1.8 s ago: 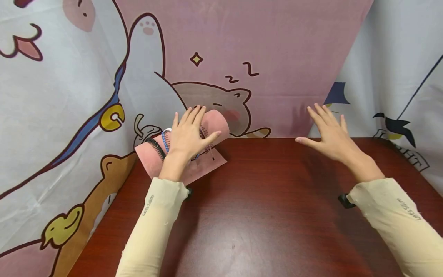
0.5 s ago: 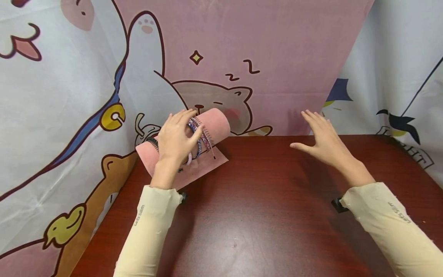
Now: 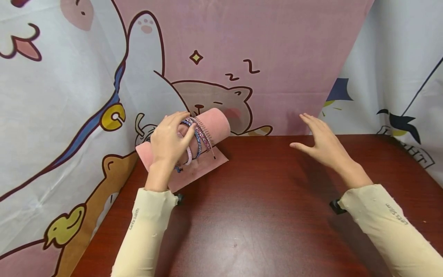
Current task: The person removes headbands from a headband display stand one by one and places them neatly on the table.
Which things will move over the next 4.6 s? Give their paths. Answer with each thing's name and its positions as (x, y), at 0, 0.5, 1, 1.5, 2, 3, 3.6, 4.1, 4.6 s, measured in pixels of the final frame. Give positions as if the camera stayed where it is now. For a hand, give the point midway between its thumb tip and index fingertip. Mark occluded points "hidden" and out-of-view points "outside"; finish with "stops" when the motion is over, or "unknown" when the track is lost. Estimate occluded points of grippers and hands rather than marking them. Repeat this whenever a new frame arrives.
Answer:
left hand: (196, 118) (188, 119) (179, 120) (171, 124) (165, 129) (158, 135) (154, 138) (151, 143) (151, 144)
right hand: (301, 130) (300, 133) (300, 134) (298, 137) (295, 139) (282, 140) (276, 141) (268, 141) (260, 142)

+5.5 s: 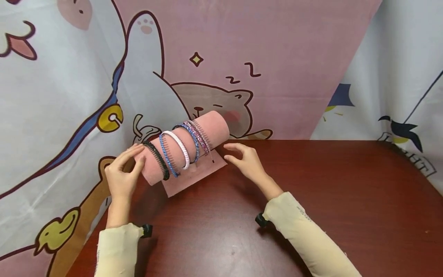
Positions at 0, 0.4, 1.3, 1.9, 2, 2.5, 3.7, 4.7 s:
thin pale pink toothed headband: (199, 128) (199, 128) (199, 128) (212, 119) (215, 117) (221, 110) (245, 117) (255, 125)
right hand: (230, 151) (216, 155) (217, 155) (228, 144) (231, 142) (239, 133) (263, 142) (274, 150)

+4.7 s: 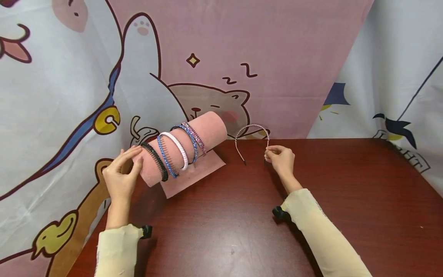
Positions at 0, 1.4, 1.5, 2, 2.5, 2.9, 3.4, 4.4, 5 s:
thin pale pink toothed headband: (253, 125) (256, 130) (257, 130) (257, 133) (256, 135) stops
right hand: (272, 149) (277, 153) (277, 153) (277, 153) (277, 154) (277, 155) (279, 154) (276, 146) (267, 145)

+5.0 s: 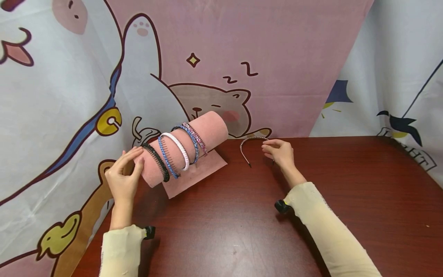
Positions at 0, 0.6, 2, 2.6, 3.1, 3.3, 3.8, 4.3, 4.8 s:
purple multicolored sparkly headband: (195, 132) (195, 132) (195, 132) (197, 130) (203, 124) (209, 121) (216, 114) (220, 111) (231, 113)
right hand: (269, 144) (255, 146) (212, 153) (214, 150) (221, 144) (225, 141) (233, 136) (238, 134) (246, 137)

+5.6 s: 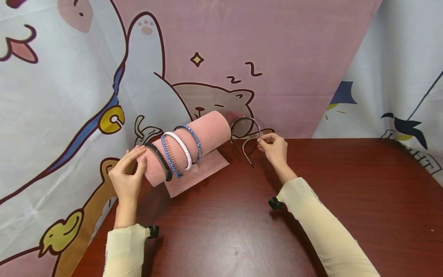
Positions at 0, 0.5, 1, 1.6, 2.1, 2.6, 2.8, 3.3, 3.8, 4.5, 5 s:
purple multicolored sparkly headband: (246, 117) (258, 119) (269, 121) (284, 123) (292, 125) (297, 127) (298, 129) (297, 135) stops
right hand: (264, 139) (278, 139) (292, 140) (307, 141) (314, 143) (320, 145) (321, 147) (320, 152) stops

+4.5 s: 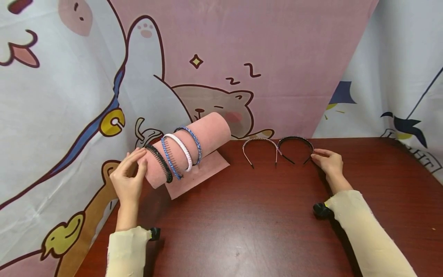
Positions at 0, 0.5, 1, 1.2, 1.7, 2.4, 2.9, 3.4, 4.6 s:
right hand: (319, 153) (318, 150) (314, 148) (311, 148) (301, 149) (294, 152) (291, 151) (283, 149) (255, 151)

